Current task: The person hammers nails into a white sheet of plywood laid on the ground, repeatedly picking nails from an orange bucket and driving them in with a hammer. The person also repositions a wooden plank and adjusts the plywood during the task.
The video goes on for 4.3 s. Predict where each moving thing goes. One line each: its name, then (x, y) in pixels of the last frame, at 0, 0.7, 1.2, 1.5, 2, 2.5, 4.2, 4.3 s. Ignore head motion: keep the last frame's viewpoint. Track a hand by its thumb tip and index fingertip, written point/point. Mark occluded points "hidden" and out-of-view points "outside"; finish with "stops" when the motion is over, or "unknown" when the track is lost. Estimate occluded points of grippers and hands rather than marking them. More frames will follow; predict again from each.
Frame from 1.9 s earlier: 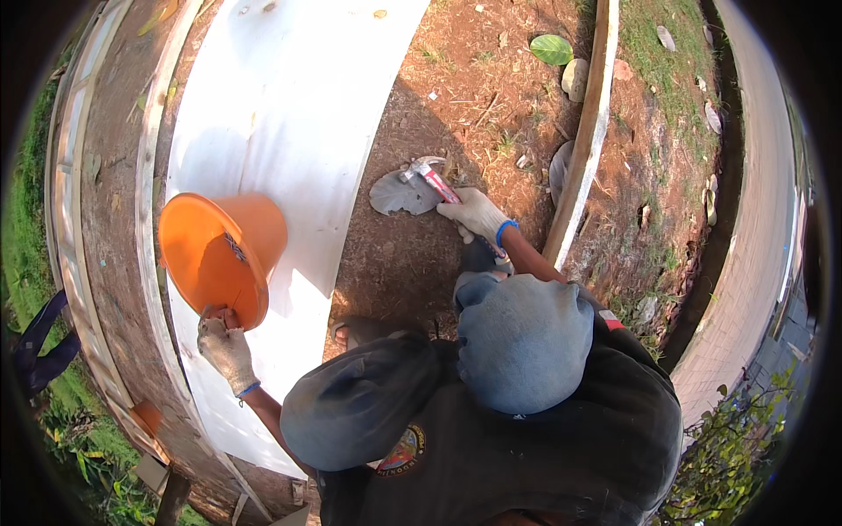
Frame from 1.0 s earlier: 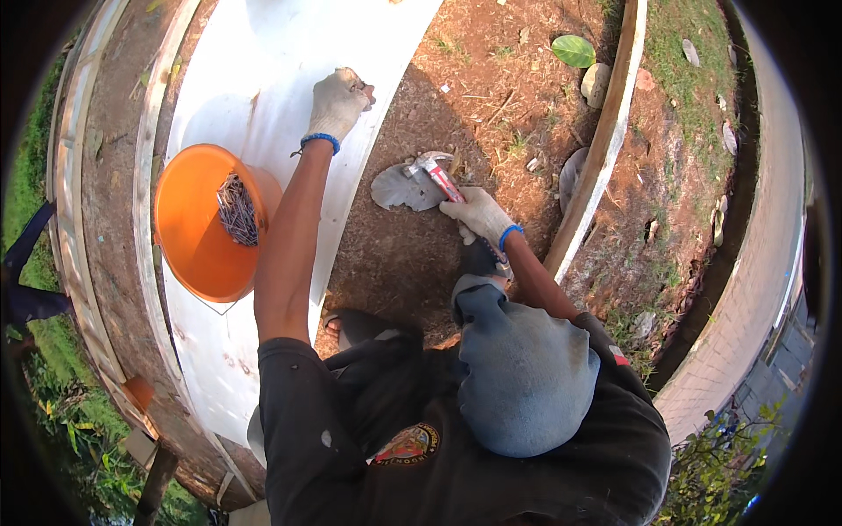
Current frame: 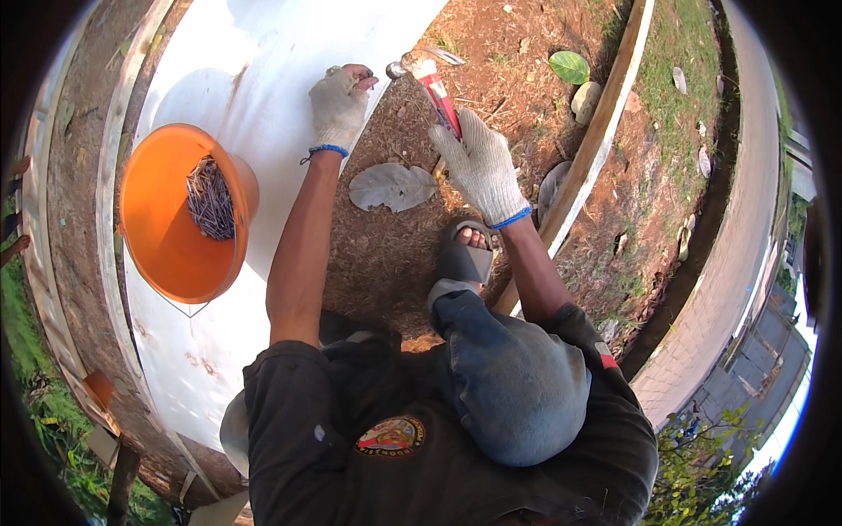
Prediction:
red-handled claw hammer: (439, 99) (434, 73) (413, 101) (460, 64) (419, 97) (479, 41) (478, 177) (468, 176)
left hand: (374, 79)/(364, 79) (383, 84)/(373, 83) (393, 100)/(367, 77) (364, 138)/(322, 95) (366, 132)/(331, 90) (356, 132)/(322, 91) (298, 144)/(296, 132) (263, 150)/(258, 144)
right hand: (436, 132)/(454, 135) (421, 118)/(439, 117) (420, 127)/(439, 126) (418, 110)/(437, 108) (425, 127)/(443, 129) (429, 100)/(443, 98) (464, 185)/(468, 195) (462, 187)/(468, 196)

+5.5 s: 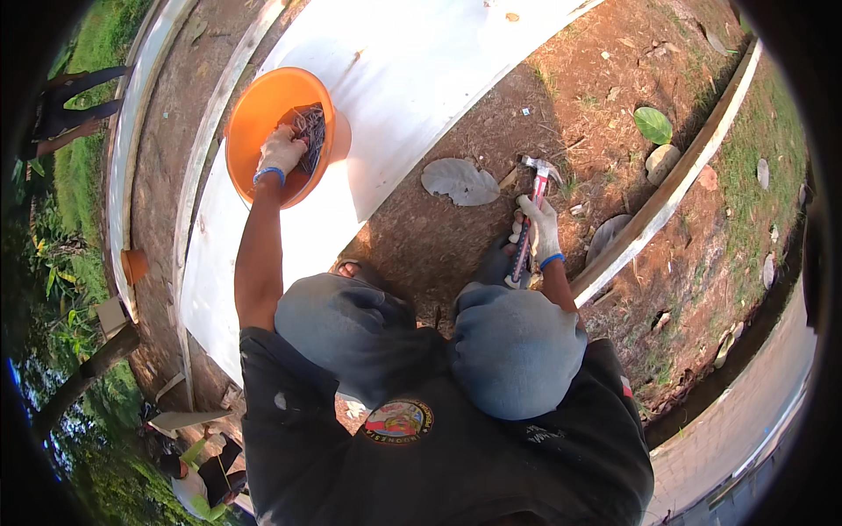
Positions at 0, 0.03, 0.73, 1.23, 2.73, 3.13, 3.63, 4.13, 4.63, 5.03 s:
red-handled claw hammer: (535, 197) (538, 195) (541, 195) (564, 208) (563, 225) (566, 224) (591, 208) (653, 228) (705, 134) outside
left hand: (298, 142)/(291, 134) (300, 142)/(292, 135) (275, 122)/(279, 117) (265, 102)/(263, 87) (510, 29)/(513, 29) (512, 37)/(515, 30) (524, 37)/(519, 35) (530, 51)/(536, 33) (531, 29)/(535, 28) (610, 1)/outside
right hand: (521, 195)/(524, 199) (521, 195)/(524, 200) (525, 204)/(528, 212) (550, 222)/(553, 229) (549, 247)/(550, 257) (554, 239)/(554, 251) (572, 223)/(574, 230) (631, 243)/(630, 253) (686, 157)/(684, 169) (669, 7)/(668, 11)

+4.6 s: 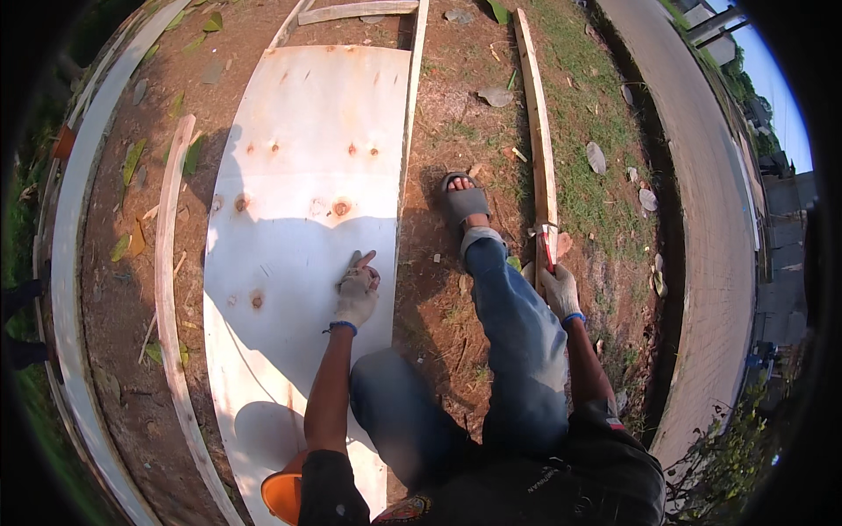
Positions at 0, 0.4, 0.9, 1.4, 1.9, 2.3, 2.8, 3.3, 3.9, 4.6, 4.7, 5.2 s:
red-handled claw hammer: (547, 250) (446, 102) (414, 12) (414, 14) (406, 14) (402, 12) (402, 13) (450, 43) (473, 105) stops
white plywood sheet: (300, 270) (300, 270) (300, 270) (300, 270) (300, 270) (300, 270) (300, 270) (300, 270) (313, 253) (310, 248) (306, 246) (314, 259)
long wooden plank: (414, 79) (414, 79) (412, 74) (414, 87) (415, 86) (415, 87) (419, 85) (425, 80) (419, 87) (414, 102) (411, 104) (418, 110)
metal nail: hidden hidden hidden hidden hidden hidden hidden hidden hidden (382, 199) (379, 199) (342, 225)
left hand: (373, 280)/(375, 275) (406, 174)/(397, 162) (400, 124)/(404, 113) (419, 121)/(411, 117) (422, 110)/(423, 106) (423, 118)/(419, 112) (426, 112)/(423, 108) (396, 98)/(400, 96) (389, 165)/(386, 168) (383, 199)/(381, 201) (380, 199)/(379, 202) (329, 225)/(328, 228)
right hand: (542, 270)/(545, 275) (454, 130)/(455, 132) (407, 35)/(410, 38) (405, 31)/(406, 35) (397, 31)/(398, 33) (396, 31)/(397, 34) (397, 34)/(400, 38) (450, 74)/(452, 70) (418, 70)/(425, 55) (397, 72)/(401, 59) (400, 72)/(399, 61) (449, 69)/(452, 70)

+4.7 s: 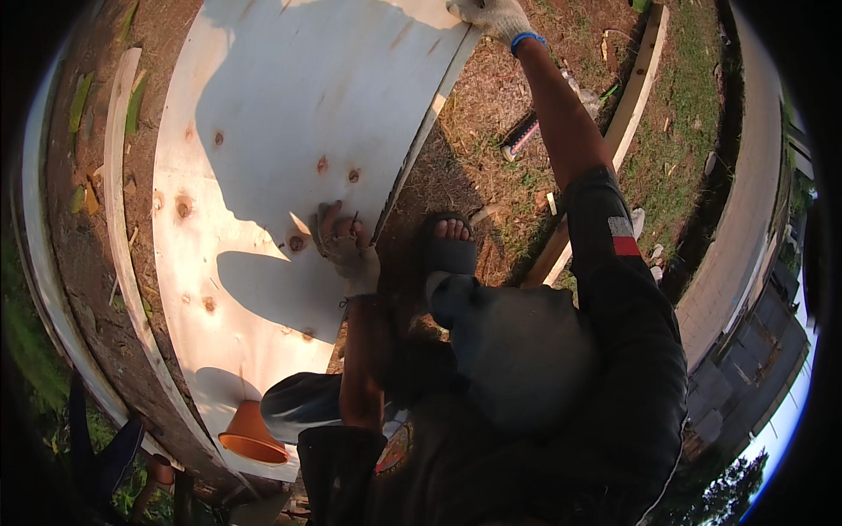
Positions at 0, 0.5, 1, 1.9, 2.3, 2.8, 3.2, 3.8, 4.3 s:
white plywood sheet: (279, 184) (280, 208) (282, 220) (295, 289) (279, 337) (262, 358) stops
long wooden plank: (460, 55) (466, 68) (466, 68) (465, 55) (446, 95) (418, 192) stops
metal nail: (354, 221) (301, 242) (259, 260) (247, 329) (293, 363) (317, 383) hidden hidden hidden
left hand: (354, 223)/(353, 224) (287, 240)/(287, 236) (265, 253)/(247, 249) (249, 327)/(250, 324) (300, 347)/(302, 346) (326, 362)/(323, 360) (324, 355)/(322, 351) (325, 354)/(323, 352) (341, 342)/(333, 337)
right hand: (462, 10)/outside (538, 46)/(541, 46) (530, 65)/(537, 42) (468, 49)/(483, 47) (445, 63)/(458, 43) (507, 110)/(517, 77) (584, 147)/(598, 113) (579, 135)/(590, 109) (548, 122)/(558, 102)

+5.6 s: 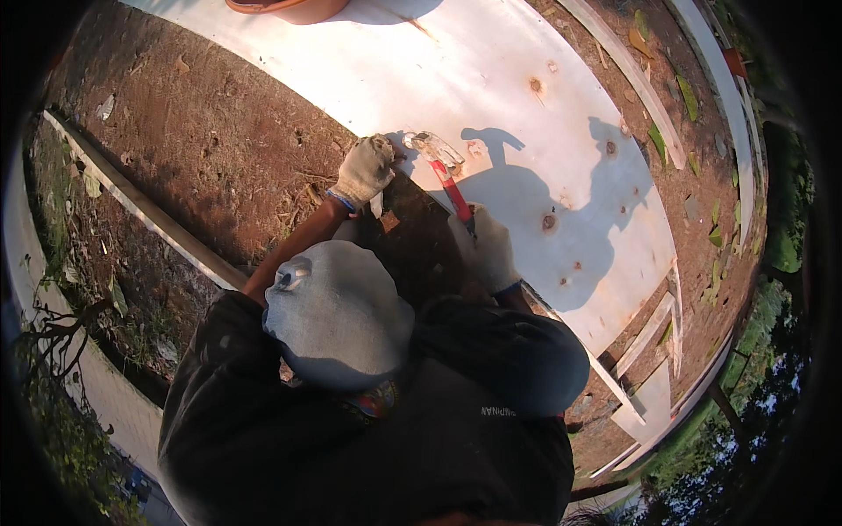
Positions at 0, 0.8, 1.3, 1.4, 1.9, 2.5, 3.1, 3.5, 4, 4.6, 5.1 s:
red-handled claw hammer: (447, 181) (454, 190) (474, 177) (453, 186) (439, 183) (457, 189) (467, 178) (521, 236) (439, 194) (435, 192) (441, 200)
left hand: (395, 170)/(397, 158) (383, 163)/(383, 137) (375, 139)/(332, 122) (382, 136)/(339, 119) (383, 133)/(345, 116) (376, 136)/(344, 122) (380, 138)/(342, 121) (375, 140)/(336, 123) (380, 140)/(346, 117) (375, 137)/(336, 121) (378, 138)/(341, 123)

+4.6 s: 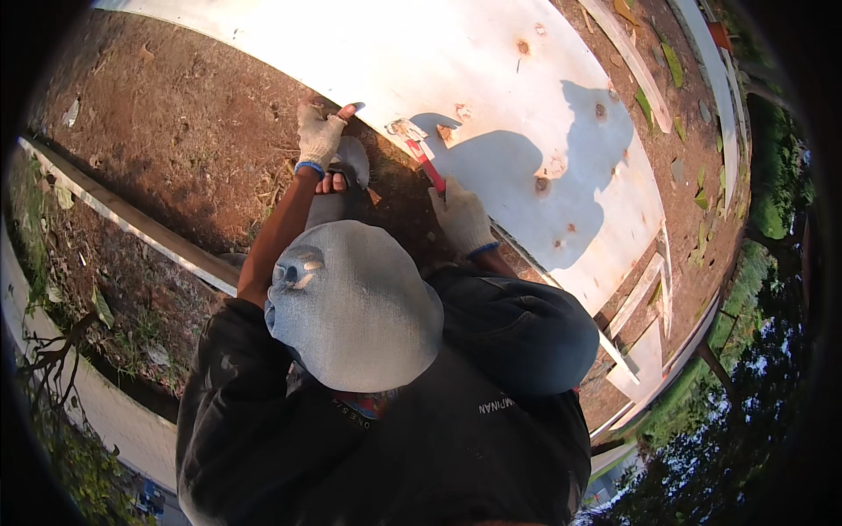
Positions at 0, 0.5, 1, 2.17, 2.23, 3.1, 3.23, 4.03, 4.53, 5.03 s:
red-handled claw hammer: (425, 162) (431, 170) (498, 219) (533, 293) (531, 306) (534, 363) stops
orange bucket of nails: hidden hidden outside (573, 154) (581, 169) (595, 177) (609, 189) stops
left hand: (357, 108)/(314, 95) (361, 109)/(319, 97) outside (538, 126)/(531, 119) (555, 131)/(547, 126) (644, 159)/(650, 160) (623, 216)/(628, 213) (597, 206)/(598, 187) (599, 185)/(595, 165) (612, 264)/(617, 261)
right hand: (433, 192)/(448, 192) (441, 198)/(455, 195) (484, 250)/(486, 252) (507, 306)/(505, 315) (506, 319)/(499, 328) (472, 341)/(479, 358) (469, 340)/(477, 357) (466, 332)/(475, 357) (504, 363)/(505, 374) (579, 325)/(591, 335)

